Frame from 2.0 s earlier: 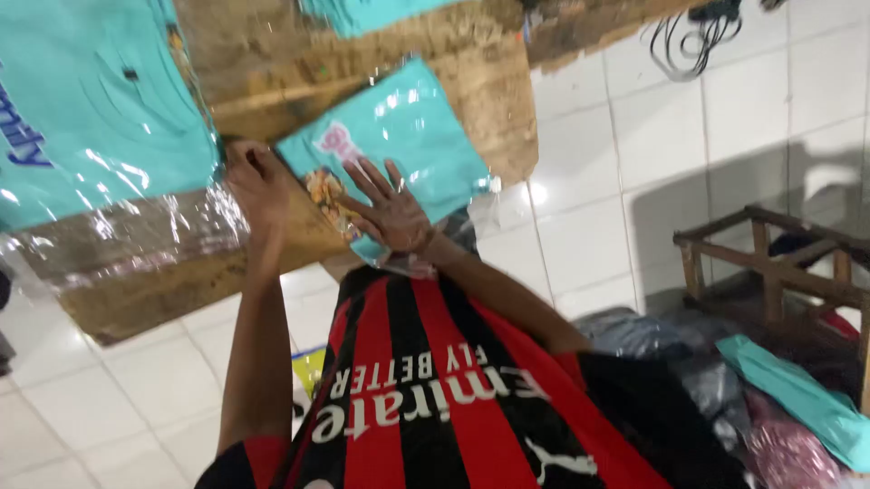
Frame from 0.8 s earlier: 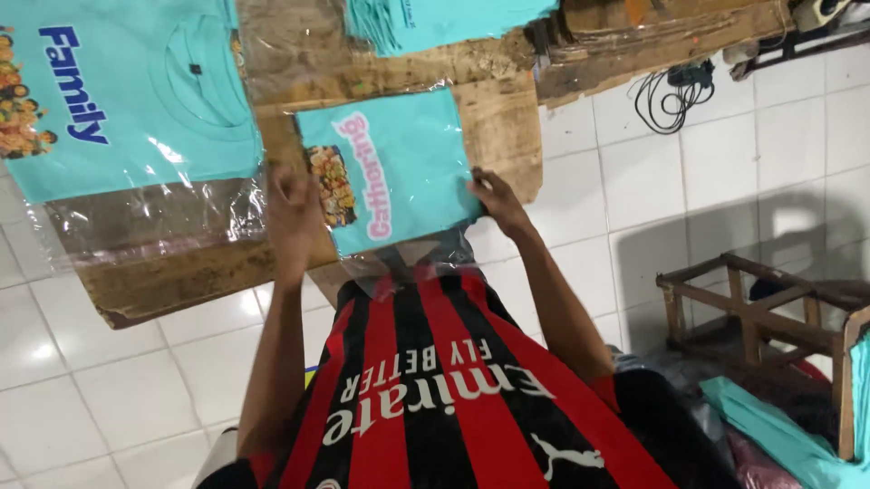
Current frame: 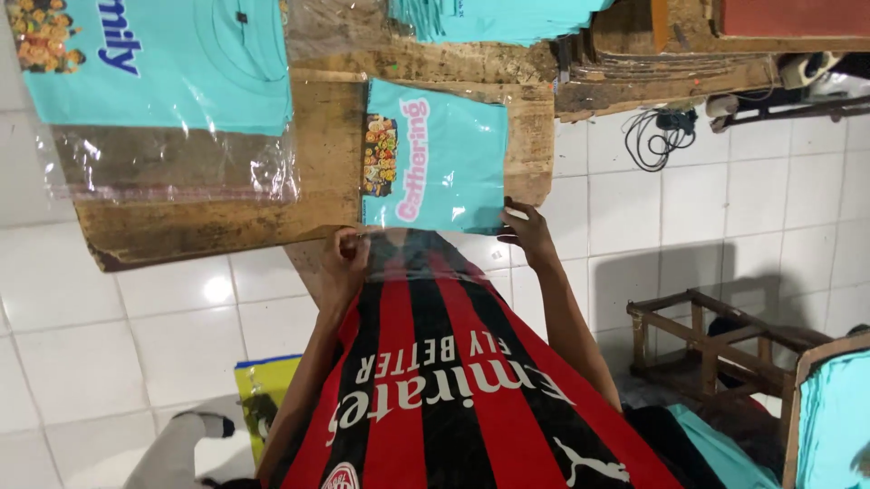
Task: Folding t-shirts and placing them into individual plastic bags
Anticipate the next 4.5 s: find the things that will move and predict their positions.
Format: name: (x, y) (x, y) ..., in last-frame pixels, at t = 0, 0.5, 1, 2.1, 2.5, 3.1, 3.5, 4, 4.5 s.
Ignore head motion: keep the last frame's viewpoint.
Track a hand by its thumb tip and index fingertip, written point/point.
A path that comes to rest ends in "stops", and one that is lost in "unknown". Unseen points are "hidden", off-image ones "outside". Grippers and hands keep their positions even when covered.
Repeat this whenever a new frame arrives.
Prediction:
turquoise t-shirt packed in clear bag: (435, 160) (454, 172) (364, 110) (147, 20) stops
left hand: (368, 239)/(357, 235) (398, 236)/(393, 212) (189, 151)/(192, 123) (16, 157)/outside (40, 158)/outside (116, 167)/(73, 127) (244, 185)/(225, 153) (457, 290)/(465, 288) (462, 182)/(464, 176)
right hand: (500, 208)/(511, 202) (542, 190)/(552, 169) (465, 23)/(462, 14) (276, 116)/(289, 102) (255, 136)/(269, 80) (316, 167)/(326, 140) (445, 219)/(446, 208) (489, 324)/(491, 327) (543, 215)/(540, 217)

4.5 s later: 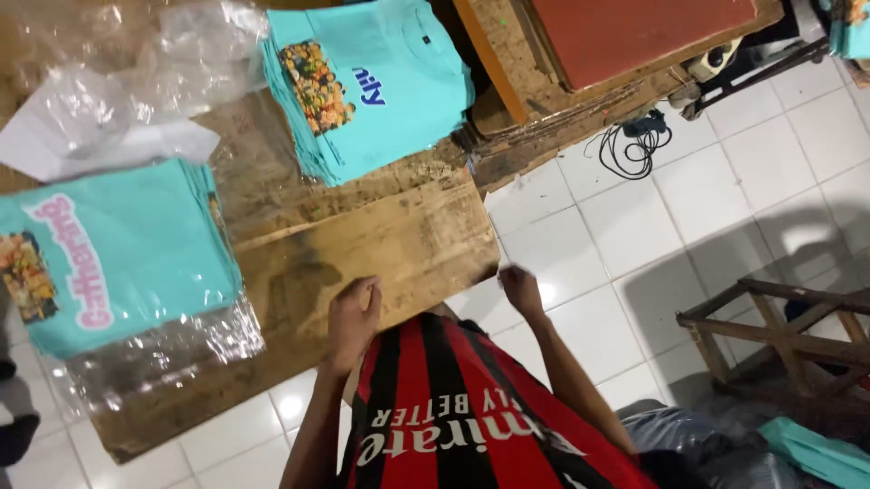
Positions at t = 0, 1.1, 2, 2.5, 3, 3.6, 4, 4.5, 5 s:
clear plastic bag: (256, 152) (256, 152) (244, 152) (276, 179) (356, 226) (402, 263) (345, 265) (195, 197) (199, 150)
left hand: (376, 287)/(380, 280) (78, 137)/(36, 129) (227, 145)/(230, 141) (334, 224)/(328, 212) (412, 224)/(408, 231) (402, 266)/(390, 281) (307, 284)/(304, 300) (77, 245)/(66, 252) outside
right hand: (501, 273)/(501, 274) (396, 176)/(391, 168) (397, 224)/(388, 222) (309, 211)/(299, 192) (425, 250)/(408, 245) (411, 273)/(406, 266) (367, 229)/(368, 236) (273, 150)/(238, 121) (284, 129)/(267, 126)

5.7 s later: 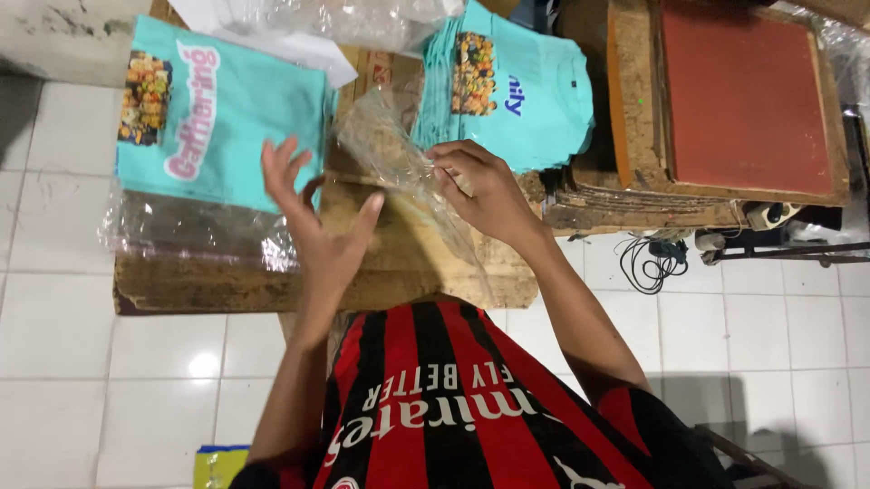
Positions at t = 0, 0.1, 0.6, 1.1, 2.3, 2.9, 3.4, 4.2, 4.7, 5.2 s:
clear plastic bag: (405, 170) (399, 180) (419, 238) (504, 32) (377, 139) (385, 149) (403, 182) (389, 169) (379, 161) (444, 21)
left hand: (385, 195)/(263, 142) (391, 174)/(291, 108) (382, 193)/(360, 169) (327, 9)/(321, 1) (353, 201)/(315, 146) (362, 187)/(370, 179) (384, 202)/(391, 193) unknown
right hand: (437, 170)/(431, 169) (429, 184)/(413, 171) (439, 218)/(431, 214) (824, 5)/outside (437, 143)/(433, 143) (430, 200)/(430, 186) (426, 275)/(418, 256) (625, 98)/(632, 86) (439, 144)/(433, 142) (535, 76)/(556, 66)

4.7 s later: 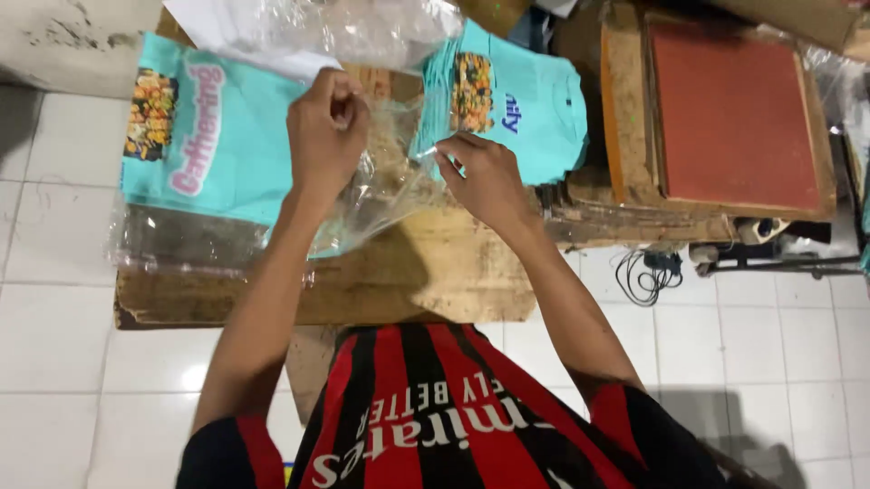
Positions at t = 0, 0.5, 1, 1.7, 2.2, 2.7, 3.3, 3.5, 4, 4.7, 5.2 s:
clear plastic bag: (381, 170) (444, 34) (402, 116) (368, 118) (369, 181) stops
folded turquoise t-shirt: (517, 106) (517, 106) (517, 106) (517, 106) (517, 106) (509, 87) (537, 96) (537, 135) (515, 224) (493, 223) (475, 235)
right hand: (441, 154)/(434, 152) (533, 88)/(554, 79) (451, 133)/(442, 95) (441, 191)/(433, 184) (460, 172)/(462, 160) (470, 144)/(469, 129) (488, 213)/(481, 201) (532, 224)/(526, 216) (501, 276)/(504, 271) (497, 287)/(498, 294) (494, 238)/(508, 217)

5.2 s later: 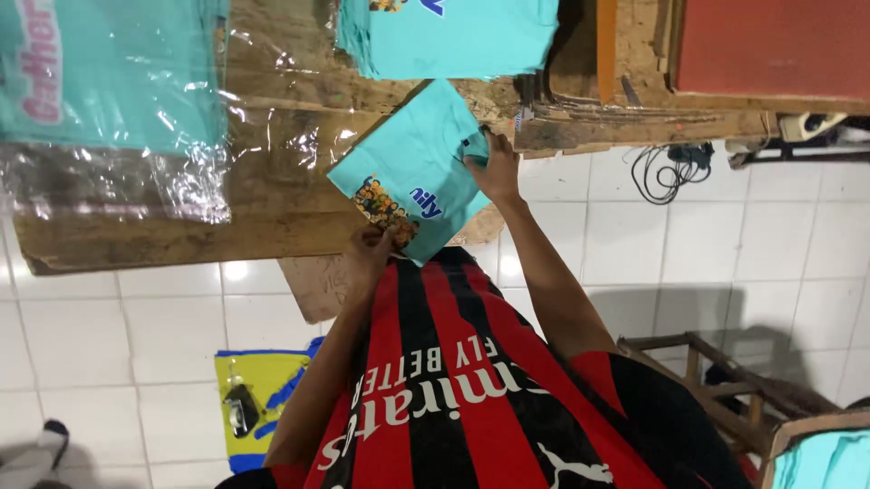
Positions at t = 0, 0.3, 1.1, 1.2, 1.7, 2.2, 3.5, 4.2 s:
clear plastic bag: (285, 102) (285, 102) (285, 102) (285, 102) (285, 102) (294, 105) (272, 125) (271, 140)
folded turquoise t-shirt: (412, 170) (428, 181) (404, 187) (399, 187) (392, 187) (433, 199) (367, 198) (345, 198)
left hand: (400, 225)/(384, 229) (390, 218)/(380, 208) (400, 220)/(377, 193) (405, 216)/(373, 187) (399, 250)/(405, 232) (267, 190)/(278, 180) (324, 156)/(332, 148) (345, 208)/(355, 198)
right hand: (467, 154)/(486, 127) (476, 178)/(472, 170) (438, 198)/(447, 166) (428, 199)/(439, 167) (403, 192)/(427, 171) (444, 204)/(454, 189) (392, 214)/(390, 199) (372, 216)/(370, 194)

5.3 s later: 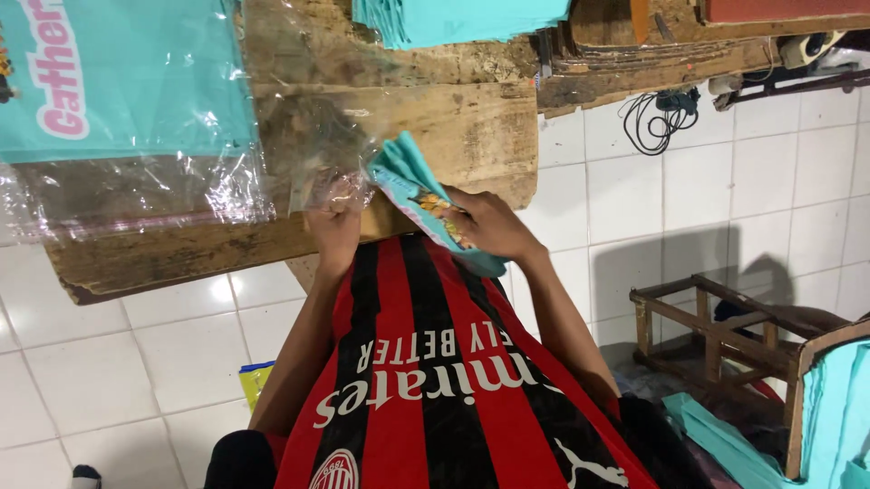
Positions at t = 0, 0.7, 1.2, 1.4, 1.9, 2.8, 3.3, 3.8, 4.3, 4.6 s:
clear plastic bag: (313, 129) (313, 136) (314, 148) (320, 137) (322, 117) (325, 112) (332, 102) (319, 95) (338, 107) (339, 110)
folded turquoise t-shirt: (428, 201) (412, 184) (412, 191) (417, 187) (417, 189) (383, 178) (382, 158) (382, 160) (380, 163) (371, 168)
left hand: (358, 192)/(353, 185) (357, 216)/(344, 201) (371, 190)/(359, 187) (350, 166)/(350, 166) (355, 180)/(350, 175) (393, 190)/(389, 194) (310, 194)/(249, 173) (347, 151)/(337, 149) (395, 195)/(371, 192) (386, 191)/(371, 194)
right hand: (445, 214)/(432, 188) (434, 192)/(416, 172) (439, 200)/(421, 182) (443, 203)/(423, 185) (445, 201)/(424, 184) (407, 199)/(400, 187) (403, 175)/(393, 144) (403, 177)/(392, 152) (414, 184)/(397, 152) (401, 193)/(389, 186)

